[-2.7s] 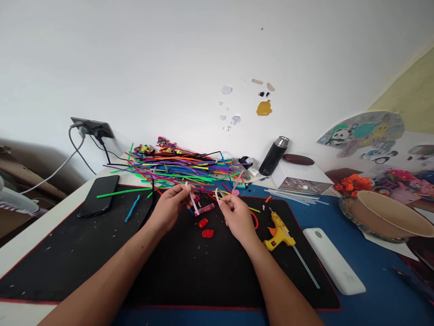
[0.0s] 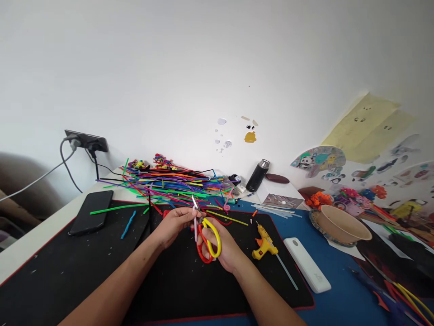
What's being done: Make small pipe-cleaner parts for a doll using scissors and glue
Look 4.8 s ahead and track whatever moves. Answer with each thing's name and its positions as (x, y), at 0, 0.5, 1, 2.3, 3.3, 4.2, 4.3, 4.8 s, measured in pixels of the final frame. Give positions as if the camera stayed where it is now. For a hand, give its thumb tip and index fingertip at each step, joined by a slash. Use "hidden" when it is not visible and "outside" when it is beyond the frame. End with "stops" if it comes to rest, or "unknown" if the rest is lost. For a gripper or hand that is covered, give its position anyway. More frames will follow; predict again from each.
scissors with red and yellow handles: (204, 228) (214, 222) (215, 225) (212, 229) (212, 228) (214, 228) stops
pale pink pipe-cleaner piece: (195, 225) (185, 204) (184, 196) (185, 197) (185, 197) (186, 199) (186, 199) hidden
left hand: (198, 212)/(200, 216) (178, 193)/(180, 195) (173, 190)/(174, 190) (175, 193)/(176, 191) (176, 193)/(176, 191) (177, 193)/(176, 195) (177, 193)/(176, 195) (162, 187)/(170, 183)
right hand: (202, 227)/(199, 226) (214, 217)/(203, 216) (220, 221)/(196, 223) (200, 228)/(192, 233) (199, 228)/(195, 237) (200, 228)/(195, 234) (199, 229)/(196, 235) (204, 225)/(198, 230)

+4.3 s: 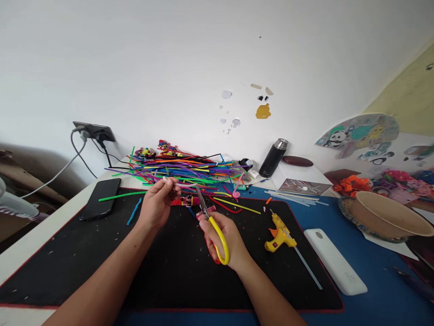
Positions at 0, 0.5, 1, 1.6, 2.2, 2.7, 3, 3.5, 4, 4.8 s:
scissors with red and yellow handles: (210, 224) (213, 222) (215, 220) (219, 233) (227, 235) (225, 250) (233, 247) (242, 241) (241, 246) (240, 250)
pale pink pipe-cleaner piece: (186, 187) hidden hidden (197, 199) (203, 204) (208, 208) (214, 205) (224, 211) (221, 212) (216, 212)
left hand: (174, 180)/(176, 182) (157, 173)/(168, 169) (188, 192)/(189, 174) (180, 195)/(203, 194) (206, 203)/(210, 205) (220, 206)/(214, 209) (222, 207)/(226, 202) (224, 220)/(215, 228) (229, 226)/(222, 226) (218, 218)/(208, 229)
right hand: (199, 220)/(199, 225) (205, 216)/(202, 220) (205, 216)/(203, 220) (209, 233)/(209, 234) (215, 235)/(216, 236) (213, 258)/(212, 254) (222, 251)/(217, 247) (235, 239)/(227, 237) (234, 249)/(223, 243) (231, 251)/(224, 248)

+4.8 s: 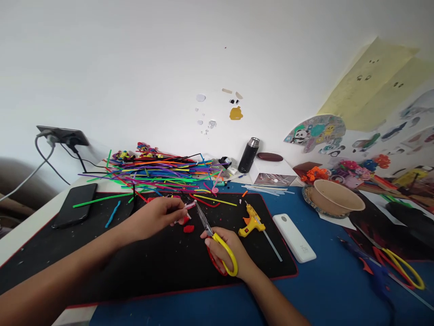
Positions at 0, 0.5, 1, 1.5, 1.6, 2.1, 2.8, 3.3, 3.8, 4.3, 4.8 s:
scissors with red and yellow handles: (213, 237) (203, 246) (210, 248) (208, 248) (206, 248) (201, 254) (208, 249) (203, 252) stops
left hand: (191, 211)/(184, 222) (191, 207)/(187, 214) (192, 213)/(187, 221) (180, 214)/(176, 221) (181, 213)/(175, 221) (187, 212)/(183, 218) (184, 206)/(178, 215) (182, 213)/(178, 218) (192, 204)/(186, 210) (191, 208)/(183, 220) (179, 219)/(180, 223)
right hand: (204, 238)/(201, 238) (191, 254)/(192, 251) (200, 254)/(195, 250) (199, 252)/(194, 249) (195, 252)/(191, 249) (187, 261)/(186, 255) (202, 254)/(192, 250) (193, 257)/(188, 253) (192, 257)/(188, 254) (198, 258)/(188, 253) (196, 257)/(188, 253)

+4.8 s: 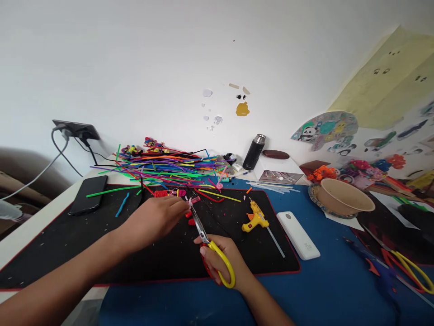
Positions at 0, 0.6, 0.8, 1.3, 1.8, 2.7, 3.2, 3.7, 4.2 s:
pale pink pipe-cleaner piece: (191, 203) (185, 208) (189, 207) (194, 201) (194, 206) (180, 214) (190, 206) stops
left hand: (184, 211)/(186, 215) (195, 208)/(189, 213) (197, 205)/(191, 209) (196, 203)/(190, 212) (197, 203)/(189, 206) (203, 209)/(199, 210) (179, 198)/(180, 196) (187, 209)/(195, 207) (190, 209)/(194, 208)
right hand: (200, 248)/(193, 244) (197, 254)/(191, 250) (201, 250)/(192, 246) (204, 241)/(195, 239) (201, 243)/(193, 241) (194, 255)/(189, 251) (202, 246)/(193, 245) stops

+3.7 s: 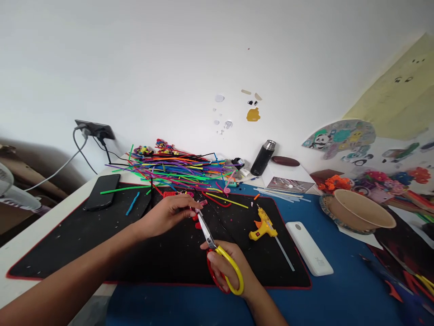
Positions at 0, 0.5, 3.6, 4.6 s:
pale pink pipe-cleaner piece: (197, 210) (198, 211) (203, 208) (207, 204)
long pale pink pipe cleaner: hidden hidden (166, 157) (142, 145)
left hand: (196, 212)/(203, 211) (199, 212)/(202, 211) (150, 164)/(150, 164) (151, 160)/(147, 163)
right hand: (210, 253)/(199, 250) (210, 253)/(200, 248) (212, 243)/(207, 243) (216, 243)/(206, 242)

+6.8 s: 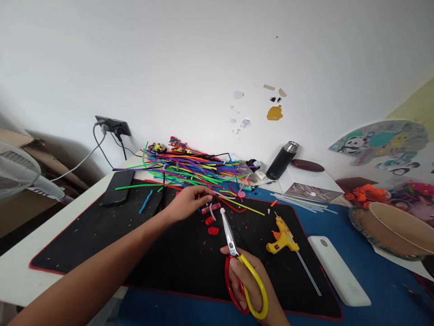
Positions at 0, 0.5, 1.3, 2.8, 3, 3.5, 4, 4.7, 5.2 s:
scissors with red and yellow handles: (237, 259) (235, 263) (224, 255) (232, 261) (237, 257) (259, 230) (243, 224) (232, 213) (223, 218)
pale pink pipe-cleaner piece: (222, 211) (217, 217) (209, 213) (221, 213) (226, 207) (253, 186) (237, 184) (225, 176) (212, 183)
pink lighter: (211, 208) (211, 208) (211, 208) (211, 208) (211, 208) (211, 208) (211, 208) (203, 188) (197, 187)
left hand: (214, 198)/(216, 197) (222, 220)/(222, 218) (214, 214)/(212, 217) (225, 213)/(218, 218) (230, 205)/(226, 209) (211, 202)/(207, 202) (210, 211)/(208, 212) (207, 180)/(203, 183) (204, 184)/(206, 186)
right hand: (232, 257)/(221, 252) (230, 262)/(217, 257) (216, 263)/(209, 249) (226, 267)/(213, 250) (233, 260)/(219, 245) (260, 226)/(243, 220) (241, 218)/(227, 215) (228, 206)/(218, 207) (215, 216)/(210, 213)

